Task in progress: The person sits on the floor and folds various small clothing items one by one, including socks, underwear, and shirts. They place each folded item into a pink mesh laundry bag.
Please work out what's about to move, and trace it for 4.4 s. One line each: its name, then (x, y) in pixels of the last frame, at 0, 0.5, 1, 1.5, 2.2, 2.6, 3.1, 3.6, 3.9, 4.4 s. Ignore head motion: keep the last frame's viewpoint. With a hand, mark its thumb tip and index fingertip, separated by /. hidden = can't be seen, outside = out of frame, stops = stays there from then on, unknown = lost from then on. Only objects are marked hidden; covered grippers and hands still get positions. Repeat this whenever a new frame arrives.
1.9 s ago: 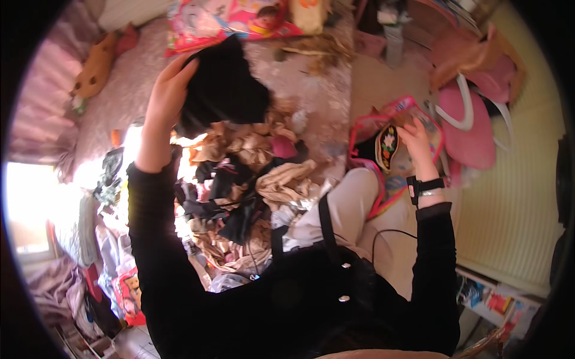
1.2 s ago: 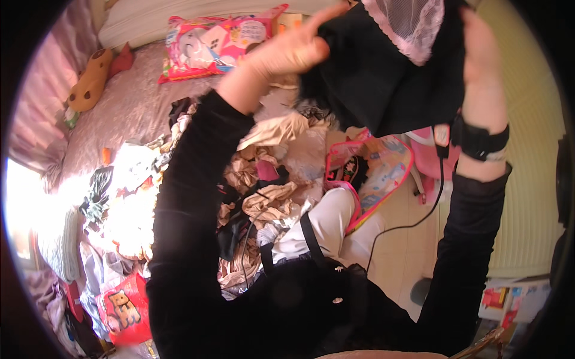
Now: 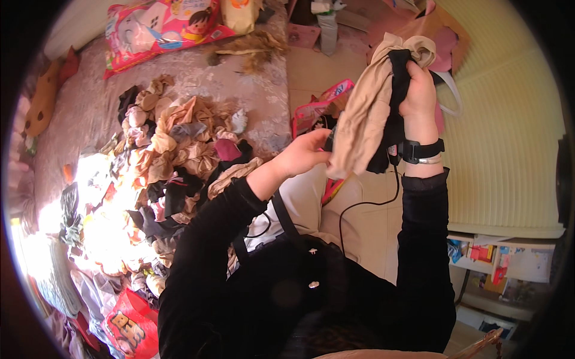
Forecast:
black underwear with pink lace: (394, 117) (369, 137) (320, 138) stops
short beige garment: (368, 108) (348, 119) hidden hidden hidden hidden hidden hidden hidden hidden
light beige stockings: hidden hidden (165, 133) (278, 160) (357, 161) (362, 130) (373, 172) (418, 138) (312, 112) (319, 96)
black stockings: hidden hidden hidden (201, 128) (201, 128) (201, 128) (201, 128) (220, 83) (289, 20) (399, 55)
left hand: (335, 160)/(341, 133) (233, 161)/(231, 152) (176, 142)/(176, 124) (273, 209)/(275, 204) (169, 114)/(171, 103) (277, 129)/(278, 124) (323, 147)/(332, 117) (236, 33)/(236, 32) outside (233, 129)/(239, 87)
right hand: (403, 59)/(398, 49) (380, 107)/(381, 100) (304, 149)/(299, 140) (304, 159)/(292, 160) (502, 154)/(500, 147) (425, 154)/(417, 141) (423, 152)/(412, 139) (433, 110)/(419, 85) (292, 74)/(266, 72) (401, 42)/(383, 17)

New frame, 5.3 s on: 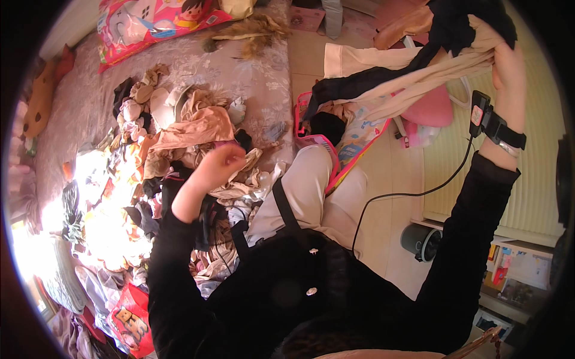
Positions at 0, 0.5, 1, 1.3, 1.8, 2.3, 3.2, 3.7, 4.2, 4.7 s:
light beige stockings: (431, 79) (373, 107) hidden hidden hidden hidden hidden hidden hidden hidden
black stockings: (440, 40) (375, 79) (337, 104) (295, 133) (295, 133) hidden hidden hidden hidden hidden
peach tights: (198, 128) (198, 128) (254, 89) (260, 99) (307, 25) (338, 68) (325, 122) stops
bunch of pale insoles: (164, 106) (164, 106) (164, 106) (164, 106) (164, 106) (164, 106) (158, 92) (149, 107) (170, 97) (141, 98)
left hand: (243, 161)/(242, 153) (202, 167)/(194, 158) (289, 123)/(292, 115) (242, 132)/(239, 118) (252, 110)/(215, 57) (295, 106)/(310, 66) (168, 118)/(159, 95) (161, 111)/(161, 114) (176, 111)/(173, 112) (127, 105)/(134, 97)
right hand: (480, 30)/(476, 18) (400, 86)/(401, 77) (284, 138)/(278, 100) (432, 68)/(432, 79) (335, 69)/(341, 24) (304, 77)/(299, 61) (354, 158)/(354, 147) (335, 164)/(333, 153) (329, 175)/(327, 164) (266, 144)/(265, 106)

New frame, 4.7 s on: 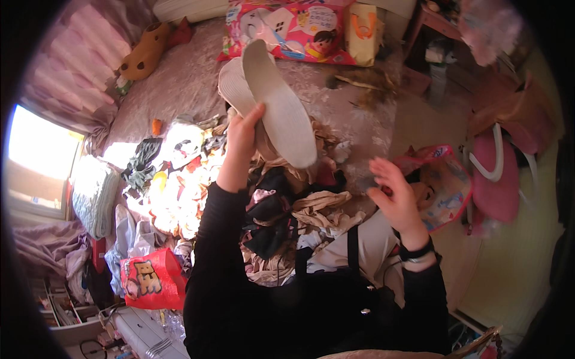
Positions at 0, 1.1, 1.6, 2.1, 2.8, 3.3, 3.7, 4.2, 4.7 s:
bunch of pale insoles: (271, 106) (445, 231) (436, 198) (412, 194) stops
pale taupe tights: hidden (349, 193) (317, 155) (480, 141) (445, 121) (514, 137) (485, 170) (457, 175) (396, 186)
sheer beige stocking: hidden hidden hidden hidden hidden (291, 149) (305, 165) (379, 180) (469, 221)
left hand: (258, 105)/(264, 101) (325, 178)/(325, 176) (322, 112)/(325, 110) (399, 157)/(418, 110) (448, 111)/(451, 98) (320, 198)/(322, 177) (306, 148)/(300, 155) (413, 170)/(408, 165) (288, 150)/(291, 144)
right hand: (369, 192)/(378, 161) (458, 238)/(447, 217) (453, 190)/(455, 185) (499, 139)/(488, 117) (435, 131)/(443, 97) (550, 152)/(545, 138) (502, 170)/(501, 163) (377, 184)/(376, 161) (491, 229)/(488, 218)

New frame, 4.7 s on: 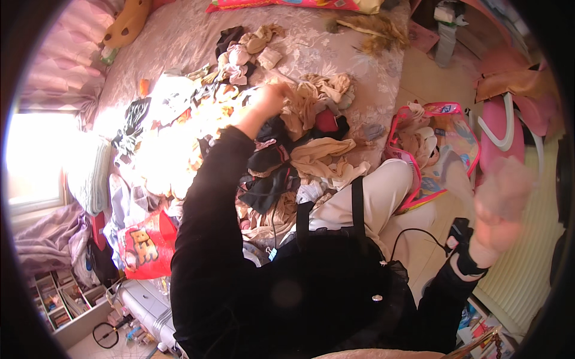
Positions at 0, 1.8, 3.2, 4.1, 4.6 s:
tan tights: (301, 106) (374, 30) hidden hidden (430, 152)
sheer pinkish-beige stocking: hidden hidden (437, 144) (375, 115) (471, 170)
right hand: (514, 199)/(511, 186) (469, 49)/(460, 47) (516, 111)/(501, 122) (383, 71)/(353, 75) (553, 181)/(550, 184)

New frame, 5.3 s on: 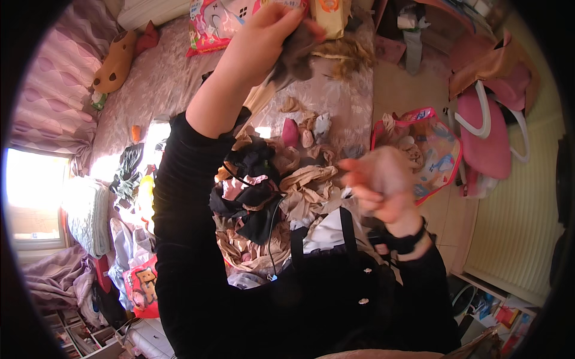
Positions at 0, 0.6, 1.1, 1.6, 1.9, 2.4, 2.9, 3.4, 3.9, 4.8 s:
sheer pinkish-beige stocking: (386, 171) (479, 188) (529, 201) (472, 136) (465, 73) (398, 141) (448, 190) (429, 228) (448, 201) (462, 189)
sheer stocking with grey band: (292, 61) (305, 171) (487, 222) (453, 211) (417, 200) (401, 205) (386, 209) (373, 213) (421, 201) (408, 166)
sheer stocking with brown band: (377, 212) (377, 212) (382, 211) (404, 169) hidden hidden hidden hidden hidden hidden
left hand: (300, 8)/(310, 18) (298, 140)/(307, 145) (340, 204)/(336, 201) (424, 139)/(438, 129) (462, 144)/(453, 158) (407, 82)/(406, 93) (419, 116)/(420, 71) (414, 154)/(413, 161) (394, 144)/(400, 142) (423, 105)/(426, 87)

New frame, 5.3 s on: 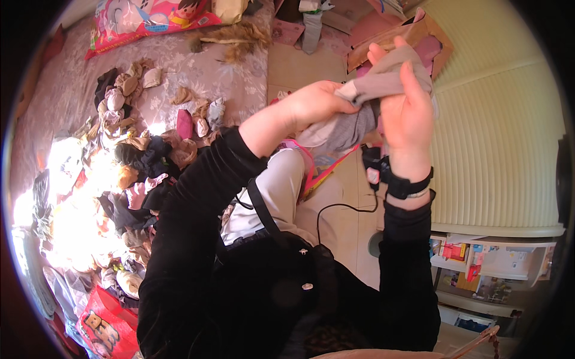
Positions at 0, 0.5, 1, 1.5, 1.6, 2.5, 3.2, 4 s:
sheer pinkish-beige stocking: (368, 88) (262, 67) (229, 82) (247, 87) (241, 88) (204, 115) stops
sheer stocking with grey band: (346, 130) (281, 103) (271, 103) (289, 71) (314, 60) (403, 86) (346, 122) (294, 139)
left hand: (357, 107)/(364, 104) (265, 63)/(294, 66) (239, 66)/(274, 57) (225, 45)/(264, 36) (235, 47)/(275, 46) (323, 125)/(323, 99) (304, 88)/(295, 71) (240, 84)/(252, 56)
right hand: (410, 64)/(394, 45) (292, 125)/(300, 76) (286, 136)/(287, 85) (314, 78)/(308, 60) (353, 65)/(340, 52) (448, 100)/(438, 75) (376, 121)/(366, 110) (301, 147)/(285, 150)

